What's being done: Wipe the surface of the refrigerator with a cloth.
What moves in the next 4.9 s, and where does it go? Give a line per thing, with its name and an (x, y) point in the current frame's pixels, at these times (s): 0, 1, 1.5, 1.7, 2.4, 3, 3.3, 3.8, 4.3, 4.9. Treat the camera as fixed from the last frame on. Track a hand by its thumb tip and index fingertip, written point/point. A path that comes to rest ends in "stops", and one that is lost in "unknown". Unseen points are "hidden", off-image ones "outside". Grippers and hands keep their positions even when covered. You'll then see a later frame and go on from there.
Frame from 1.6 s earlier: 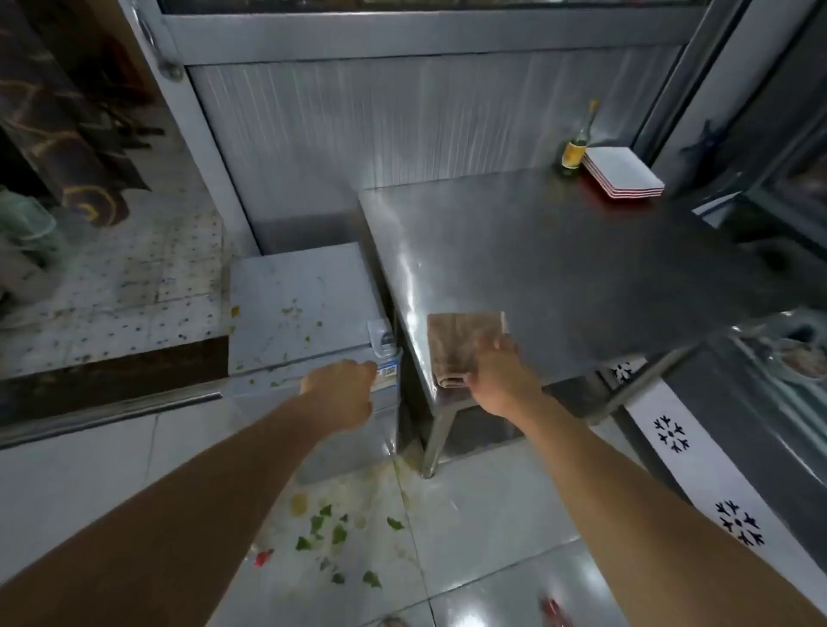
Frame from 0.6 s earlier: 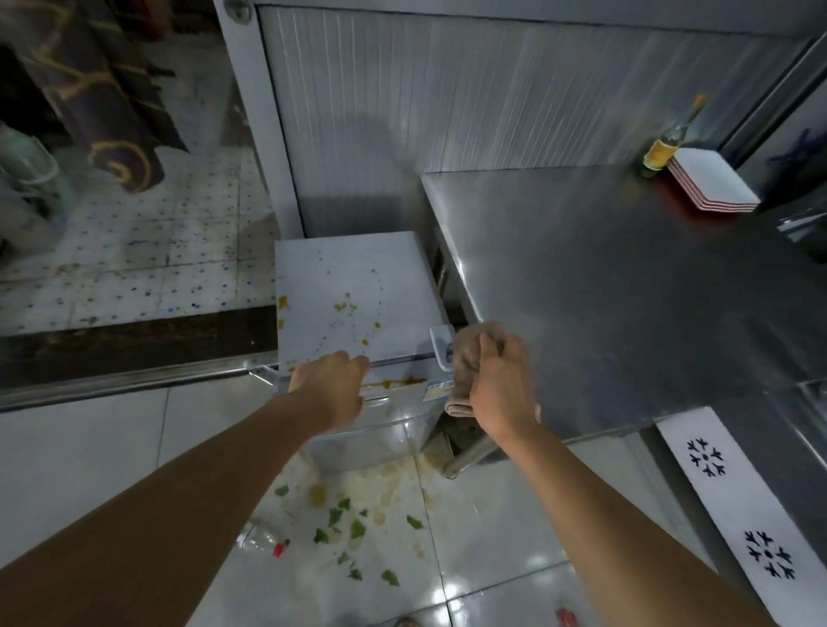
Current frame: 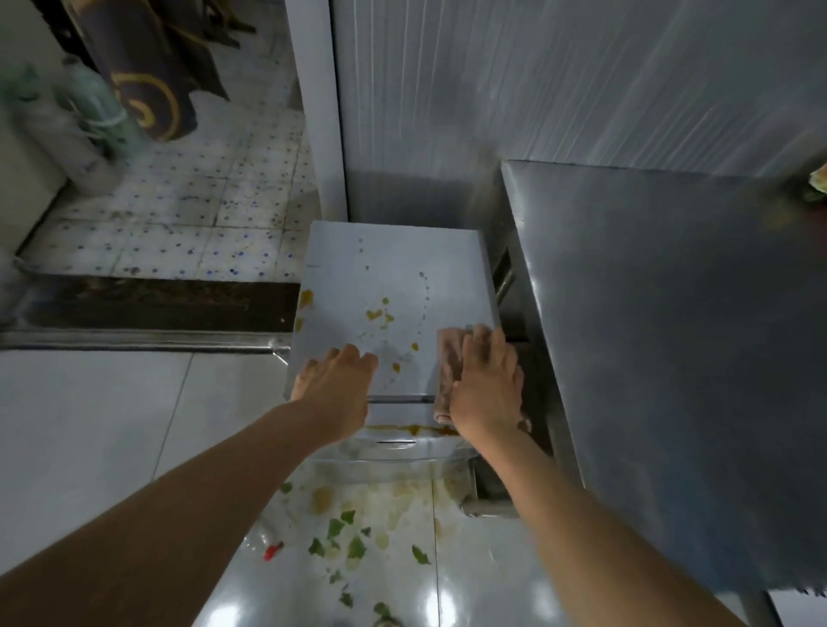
brown cleaning cloth: (468, 372) (449, 315) (444, 245) (420, 259) (414, 254) (397, 246) (332, 260) (323, 249) (323, 268) (378, 293)
left hand: (361, 391)/(374, 361) (364, 295)/(385, 263) (381, 274)/(399, 260) (369, 273)/(391, 254) (340, 310)/(349, 283) (332, 329)/(310, 277) (335, 327)/(305, 275) (332, 332)/(289, 278) (321, 360)/(284, 298) (323, 349)/(331, 302)
right hand: (444, 384)/(472, 328) (434, 319)/(443, 290) (428, 243)/(434, 219) (409, 262)/(410, 238) (402, 256)/(406, 232) (382, 246)/(387, 223) (324, 268)/(314, 245) (309, 257)/(296, 253) (318, 280)/(300, 259) (369, 304)/(366, 276)

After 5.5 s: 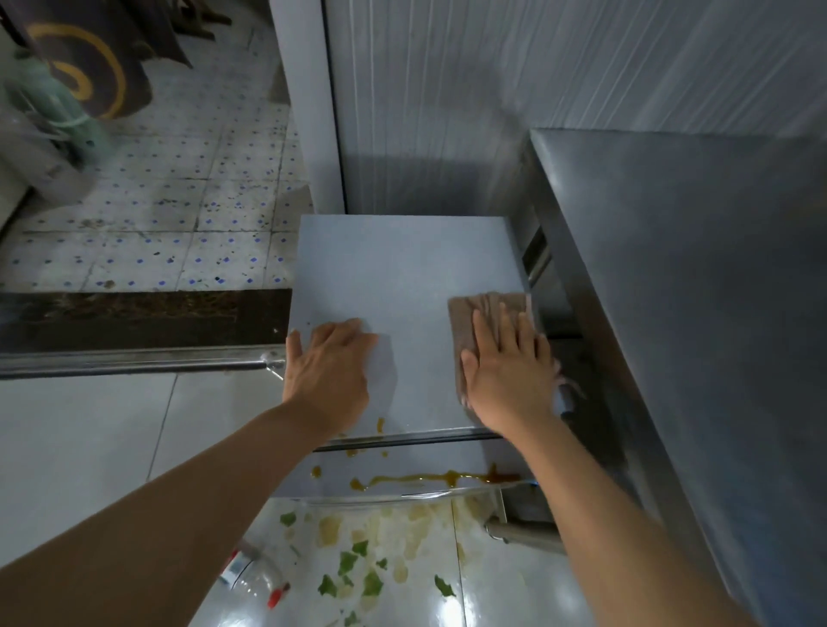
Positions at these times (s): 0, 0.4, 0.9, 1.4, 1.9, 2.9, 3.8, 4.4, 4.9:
brown cleaning cloth: (494, 343) (518, 349) (466, 360) (387, 356) (320, 336) (406, 435) (518, 438) (414, 441) (465, 442)
left hand: (355, 363)/(377, 323) (375, 381)/(399, 345) (315, 367)/(341, 331) (284, 377)/(317, 335) (242, 423)/(244, 359) (256, 495)/(256, 422) (351, 481)/(348, 422) (308, 492)/(302, 409) (305, 493)/(298, 418)
right hand: (467, 345)/(482, 305) (488, 349)/(514, 310) (438, 379)/(445, 332) (354, 380)/(362, 333) (297, 358)/(285, 324) (397, 501)/(378, 443) (472, 485)/(501, 422) (365, 486)/(368, 425) (424, 470)/(417, 411)

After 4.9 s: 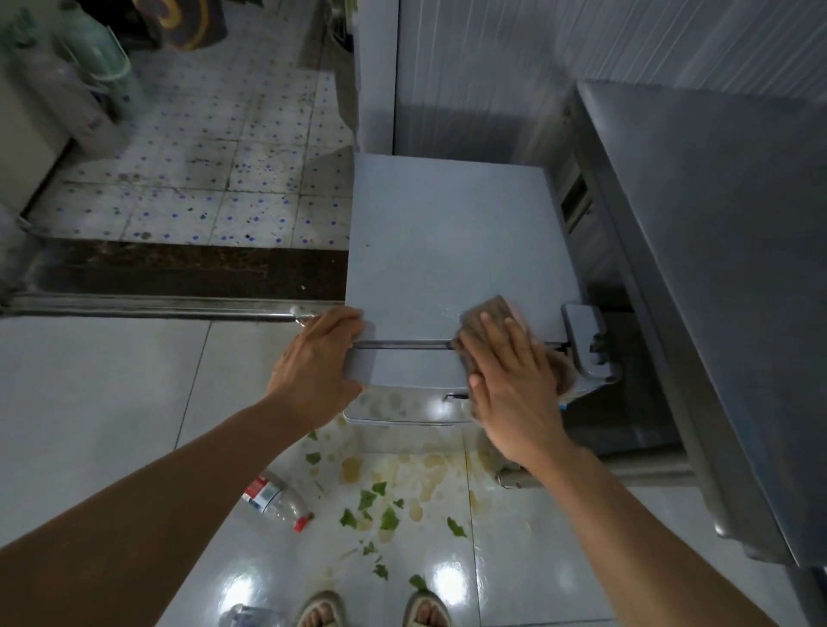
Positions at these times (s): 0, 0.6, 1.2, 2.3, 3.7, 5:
brown cleaning cloth: (510, 346) (487, 353) (544, 359) (547, 253) (458, 229) (381, 302)
left hand: (366, 385)/(361, 322) (356, 384)/(348, 308) (408, 385)/(414, 311) (428, 234)/(432, 205) (378, 247)/(374, 212) (298, 332)/(304, 273)
right hand: (472, 369)/(467, 321) (454, 381)/(475, 329) (532, 381)/(545, 335) (525, 246)/(544, 213) (440, 236)/(430, 206) (339, 333)/(326, 312)

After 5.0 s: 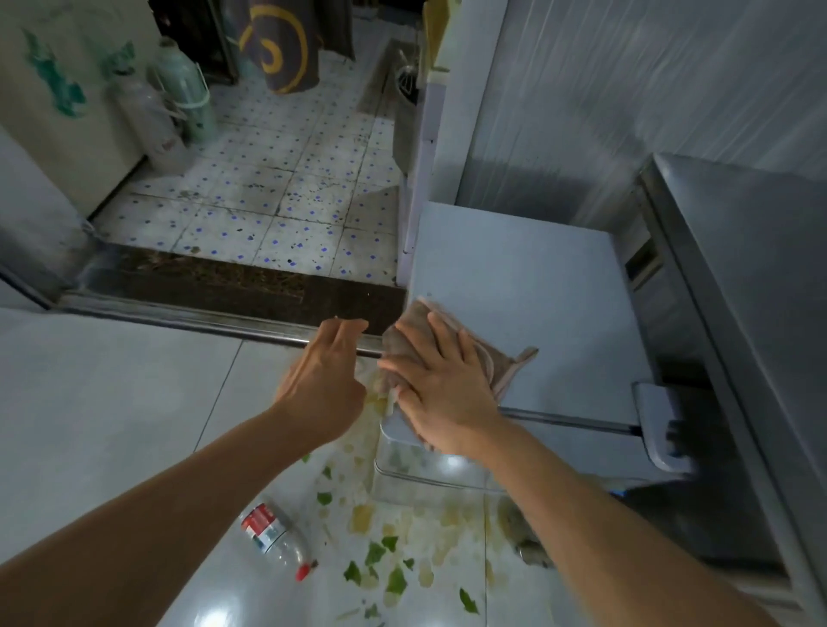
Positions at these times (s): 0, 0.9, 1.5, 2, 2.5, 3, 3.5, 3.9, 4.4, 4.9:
brown cleaning cloth: (439, 356) (630, 451) (621, 463) (586, 495) (590, 486) (567, 487) (468, 467) (419, 436) (461, 458) (499, 473)
left hand: (352, 378)/(366, 317) (460, 455)/(470, 408) (468, 445)/(468, 404) (444, 476)/(450, 440) (396, 447)/(406, 424) (372, 447)/(397, 433) (364, 459)/(371, 454) (334, 458)/(328, 443) (368, 473)/(369, 459) (418, 460)/(381, 445)
right hand: (394, 384)/(380, 359) (578, 469)/(606, 414) (584, 458)/(616, 421) (554, 479)/(606, 476) (547, 469)/(610, 459) (528, 463)/(577, 458) (429, 458)/(438, 440) (382, 442)/(371, 421) (425, 452)/(427, 436) (463, 461)/(479, 454)

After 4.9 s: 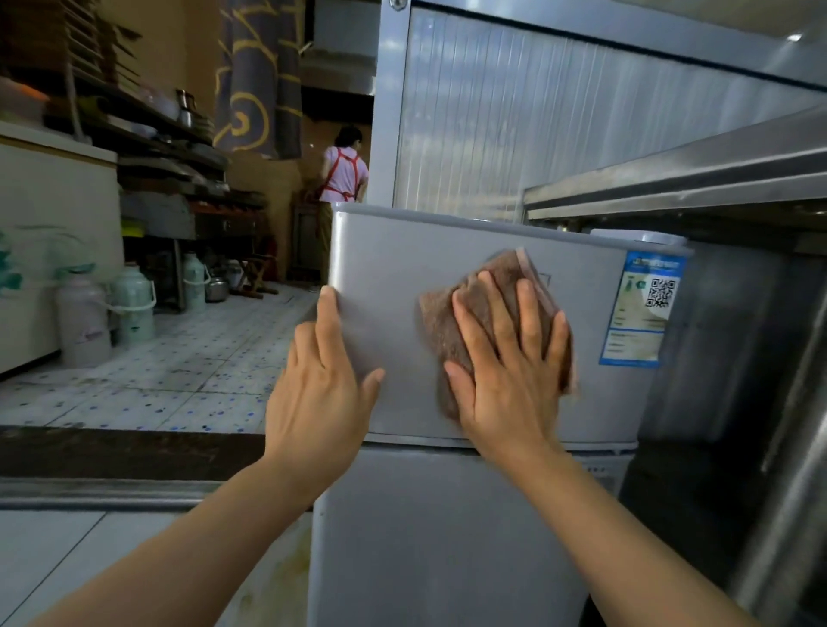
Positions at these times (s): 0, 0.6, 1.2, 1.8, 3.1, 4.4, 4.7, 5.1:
brown cleaning cloth: (498, 334) (630, 355) (616, 413) (514, 416) (374, 426) (611, 471) (591, 519) (585, 498)
left hand: (384, 368)/(330, 281) (377, 371)/(328, 288) (364, 406)/(320, 330) (334, 424)/(326, 345) (252, 491)/(257, 416) (357, 441)/(328, 420) (350, 444)/(323, 417) (332, 527)/(324, 487)
right hand: (447, 357)/(462, 289) (592, 343)/(652, 309) (583, 398)/(640, 370) (457, 427)/(485, 365) (327, 450)/(311, 404) (602, 462)/(628, 430) (576, 516)/(614, 482) (553, 487)/(601, 457)

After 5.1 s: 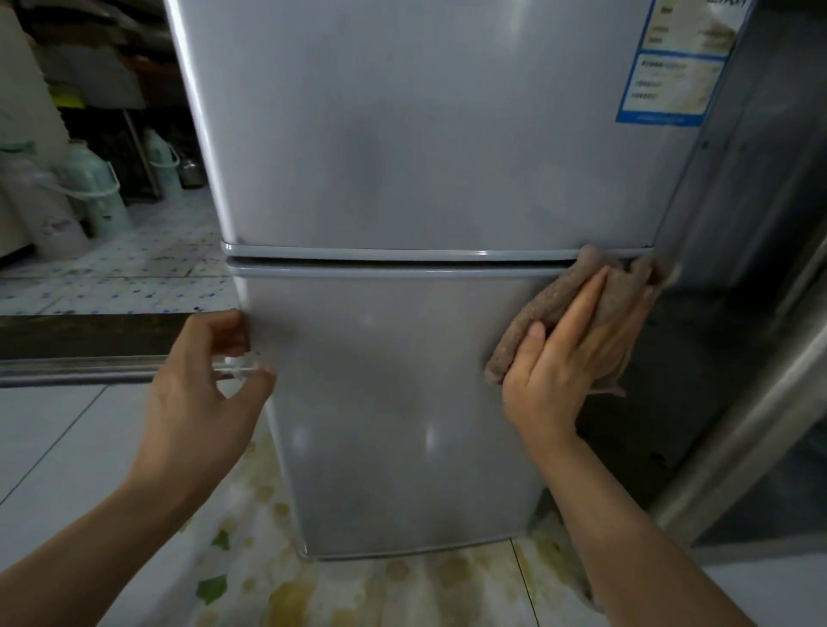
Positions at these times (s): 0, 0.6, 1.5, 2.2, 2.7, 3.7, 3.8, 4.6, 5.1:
brown cleaning cloth: (579, 321) (441, 333) (320, 337) (334, 446) (414, 432) (531, 402) (523, 429) (551, 428) (576, 488)
left hand: (274, 366)/(253, 321) (266, 404)/(250, 310) (200, 428)/(190, 348) (216, 470)/(218, 396) (281, 436)/(268, 389) (298, 420)/(265, 393) (298, 419)/(266, 391) (297, 422)/(266, 395) (298, 462)/(262, 404)
right hand: (541, 311)/(604, 272) (387, 354)/(379, 298) (292, 361)/(238, 318) (312, 465)/(265, 475) (390, 447)/(364, 427) (490, 415)/(499, 365) (486, 440)/(503, 388) (535, 422)/(593, 404) (561, 486)/(597, 430)

